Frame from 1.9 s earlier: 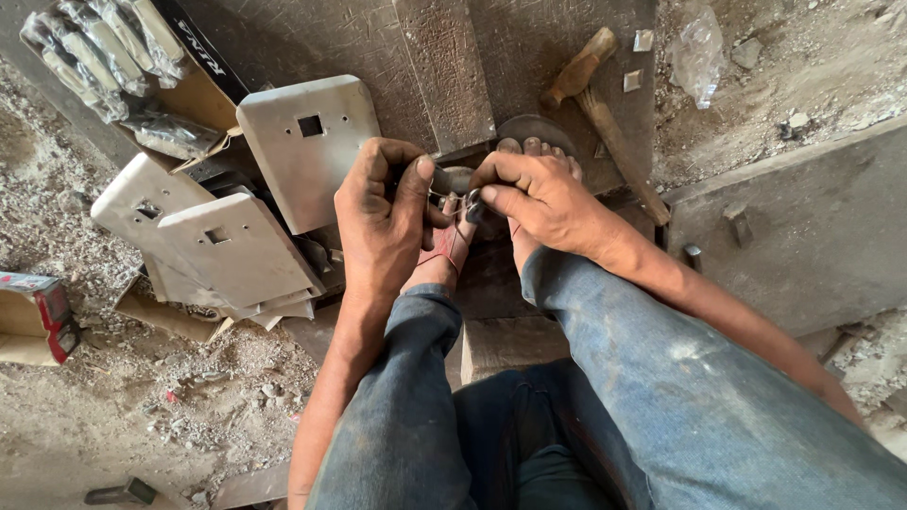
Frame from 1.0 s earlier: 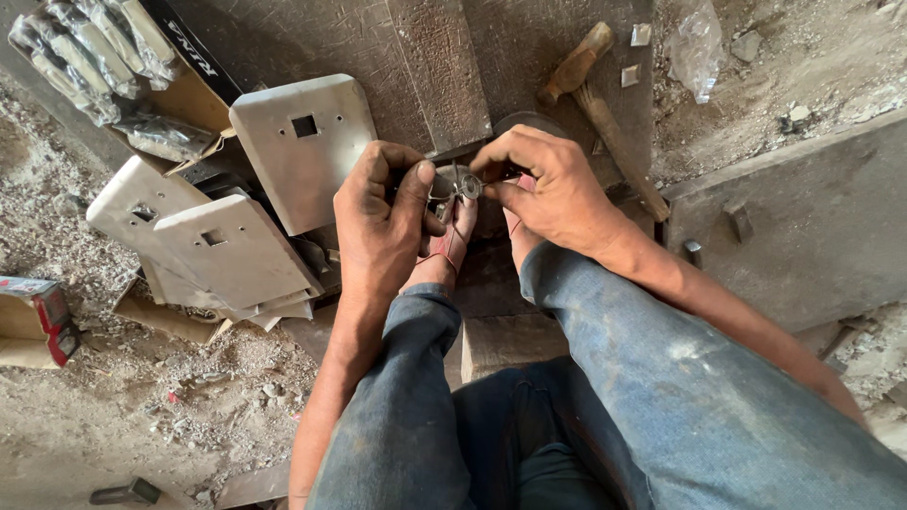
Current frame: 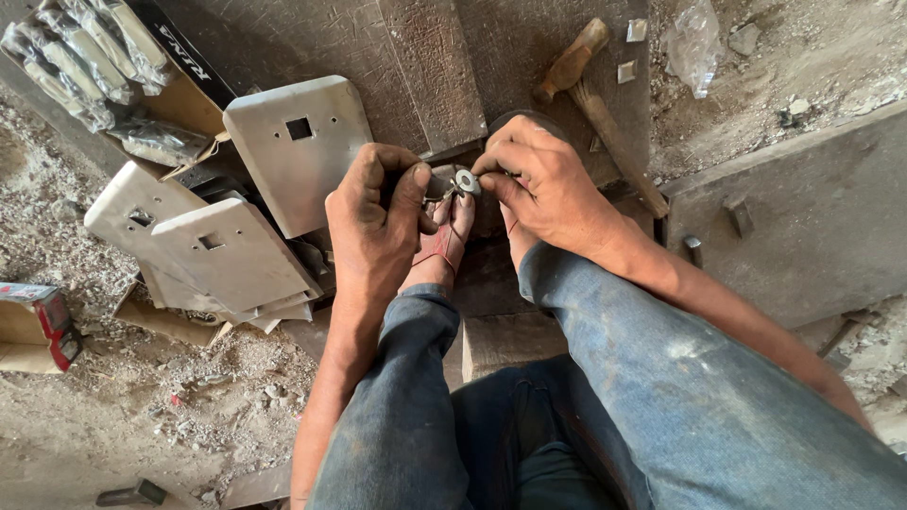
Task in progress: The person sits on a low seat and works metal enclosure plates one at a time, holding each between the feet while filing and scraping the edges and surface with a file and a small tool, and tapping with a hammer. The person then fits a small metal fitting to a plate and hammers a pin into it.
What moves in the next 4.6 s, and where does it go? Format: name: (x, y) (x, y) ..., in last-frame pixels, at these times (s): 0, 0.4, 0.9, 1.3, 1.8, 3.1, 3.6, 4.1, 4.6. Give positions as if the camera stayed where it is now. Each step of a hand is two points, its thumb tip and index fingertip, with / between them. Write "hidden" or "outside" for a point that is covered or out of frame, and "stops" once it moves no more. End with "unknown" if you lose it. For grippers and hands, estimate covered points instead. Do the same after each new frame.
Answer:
bunch of keys on a wire: (466, 181) (459, 199) (456, 167) (483, 184) (474, 206) (485, 132) (480, 118) (489, 94) (497, 111)
left hand: (424, 169)/(419, 172) (445, 176)/(442, 180) (417, 152)/(408, 153) (450, 151)/(449, 143) (447, 185)/(462, 147) (466, 133)/(470, 97) (453, 107)/(450, 79) (477, 139)/(487, 107) (476, 146)/(490, 108)
right hand: (479, 185)/(478, 171) (453, 215)/(435, 168) (484, 174)/(469, 145) (505, 193)/(494, 182) (505, 193)/(518, 193) (502, 126)/(498, 135) (488, 93)/(494, 102) (483, 92)/(493, 96) (505, 97)/(502, 77)

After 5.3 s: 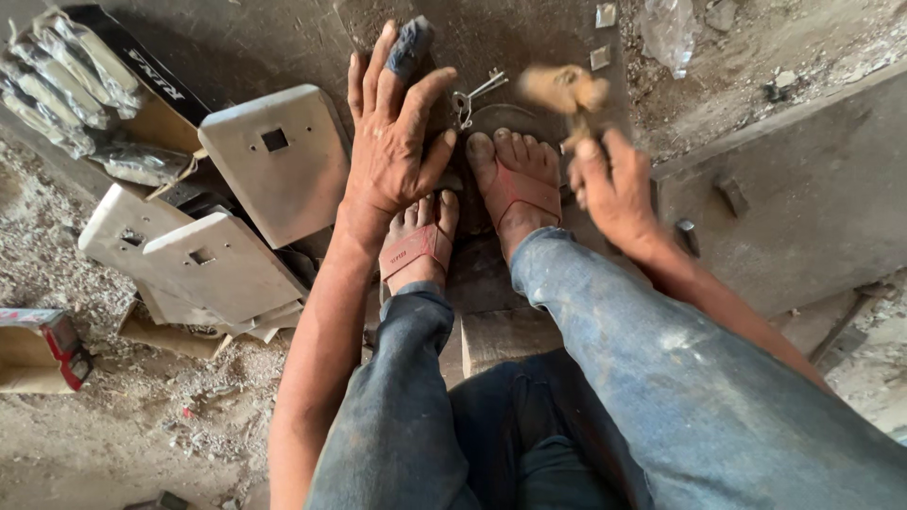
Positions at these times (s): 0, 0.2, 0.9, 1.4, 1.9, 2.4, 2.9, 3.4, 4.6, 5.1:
wooden-handled hammer: (578, 120) (550, 140) (545, 126) (548, 127) (538, 144) (538, 129) (525, 130) (520, 129) (516, 143) (615, 65)
left hand: (454, 131)/(449, 69) (453, 135)/(450, 73) (453, 132)/(453, 75) (453, 137)/(448, 76) (449, 134)/(449, 75) (449, 138)/(447, 79) (447, 135)/(445, 78) (445, 134)/(443, 76) (440, 137)/(443, 77) (430, 139)/(404, 98)
right hand: (576, 143)/(573, 149) (553, 166)/(551, 165) (558, 140)/(578, 154) (550, 153)/(565, 162) (542, 158)/(555, 162) (541, 157)/(557, 163) (536, 159)/(549, 172) (537, 154)/(551, 173) (535, 163)/(545, 166) (517, 89)/(501, 71)

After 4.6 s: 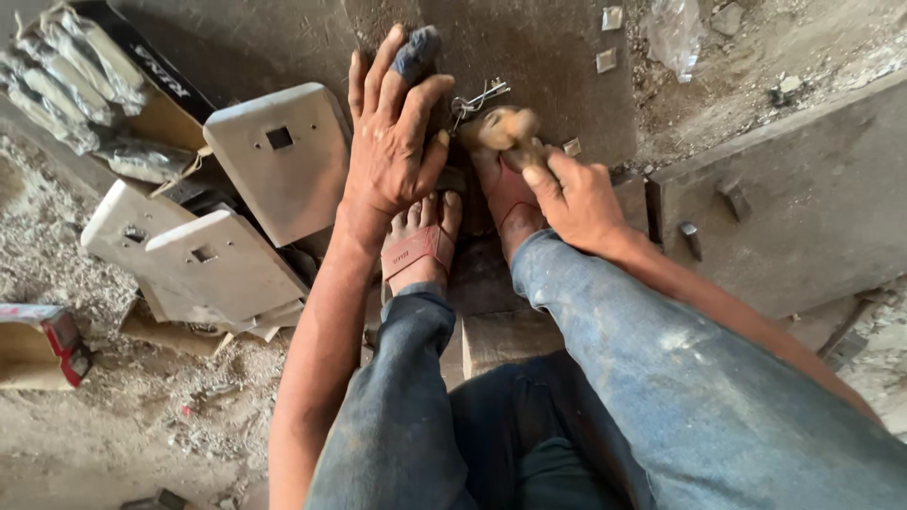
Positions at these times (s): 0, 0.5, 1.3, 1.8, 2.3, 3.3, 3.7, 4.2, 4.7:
bunch of keys on a wire: (475, 99) (475, 99) (491, 95) (507, 138) (444, 73) (420, 68) (406, 75) (414, 114) (422, 149)
wooden-handled hammer: (522, 144) (620, 72) stops
left hand: (444, 139)/(447, 79) (433, 140)/(408, 99) (381, 183)/(376, 169) (467, 177)/(461, 116) (402, 108)/(394, 93) (390, 124)/(393, 111) (419, 118)/(411, 118) (449, 139)/(424, 138) (416, 155)/(401, 144)
right hand: (538, 164)/(548, 167) (520, 91)/(505, 72) (502, 97)/(505, 87) (522, 144)/(522, 132) (460, 82)/(464, 75) (473, 36)/(463, 44) (480, 78)/(442, 57) (449, 116)/(447, 114) (444, 141)/(442, 147)

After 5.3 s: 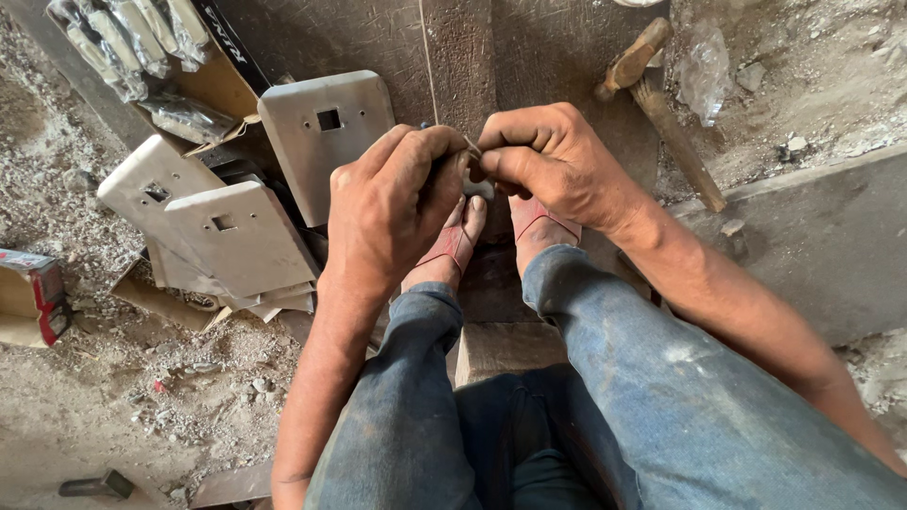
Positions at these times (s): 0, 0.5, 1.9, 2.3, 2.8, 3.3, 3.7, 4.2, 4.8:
bunch of keys on a wire: (475, 159) (473, 152) (474, 162) (473, 171) (471, 173) (470, 178) (469, 182) (493, 156) (462, 161)
left hand: (464, 155)/(455, 142) (444, 141)/(438, 130) (464, 162)/(459, 144) (464, 178)/(457, 135) (465, 181)/(462, 142) (465, 189)/(461, 169) (421, 155)/(413, 156) (456, 164)/(444, 153) (460, 159)/(449, 149)
right hand: (489, 159)/(480, 174) (490, 152)/(481, 165) (490, 167)/(476, 175) (493, 174)/(488, 184) (488, 179)/(482, 187) (478, 188)/(472, 193) (488, 180)/(475, 186) (511, 156)/(495, 151) (468, 170)/(465, 160)

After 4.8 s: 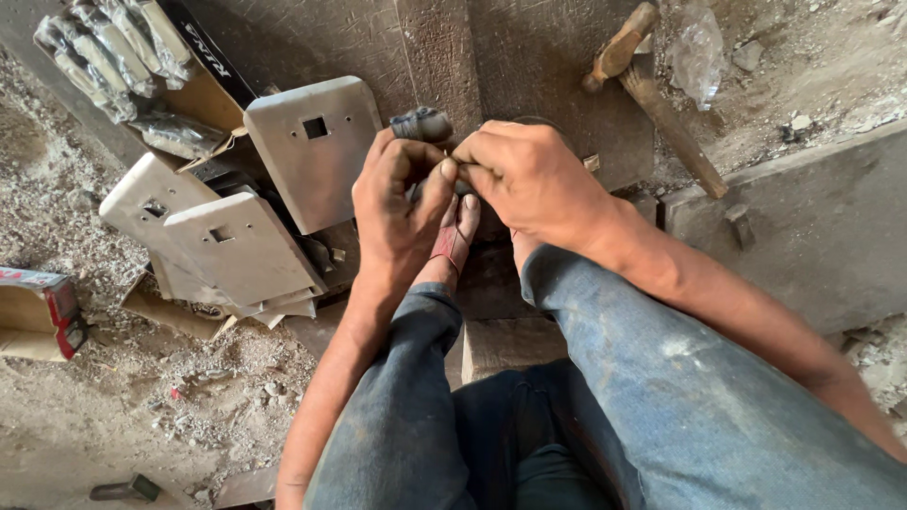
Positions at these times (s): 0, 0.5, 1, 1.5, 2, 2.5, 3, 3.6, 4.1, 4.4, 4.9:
bunch of keys on a wire: (453, 159) (489, 203) (491, 204) (503, 208) (461, 191) (490, 194) (497, 192) (443, 115) (478, 49) outside (551, 13)
left hand: (451, 157)/(439, 147) (451, 179)/(443, 168) (451, 173)/(443, 164) (445, 180)/(448, 169) (447, 172)/(443, 164) (450, 171)/(448, 159) (443, 174)/(436, 156) (412, 113)/(407, 103) (426, 55)/(410, 40) (411, 176)/(401, 131) (397, 155)/(388, 156)
right hand: (461, 167)/(456, 158) (471, 174)/(455, 176) (473, 173)/(459, 173) (463, 169)/(453, 175) (468, 175)/(464, 174) (478, 168)/(473, 180) (464, 159)/(454, 170) (464, 123)/(463, 128) (517, 54)/(506, 54) outside (443, 156)/(429, 111)

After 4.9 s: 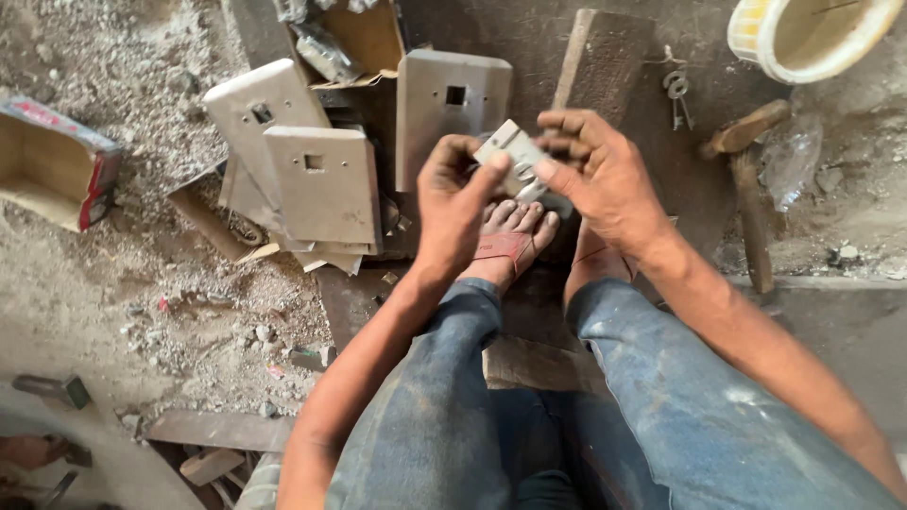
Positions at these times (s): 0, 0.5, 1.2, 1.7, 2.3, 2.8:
small metal lock fitting: (516, 160) (582, 113) (610, 121) (576, 119) (571, 122) (569, 121)
left hand: (500, 156)/(488, 154) (394, 172)/(386, 157) (221, 203)/(208, 207) (213, 186)/(209, 206) (204, 191)/(201, 192) (243, 150)/(245, 149)
right hand: (541, 172)/(542, 129) (599, 127)/(600, 98) (629, 139)/(643, 103) (584, 156)/(613, 97) (578, 157)/(604, 99) (578, 158)/(604, 100)

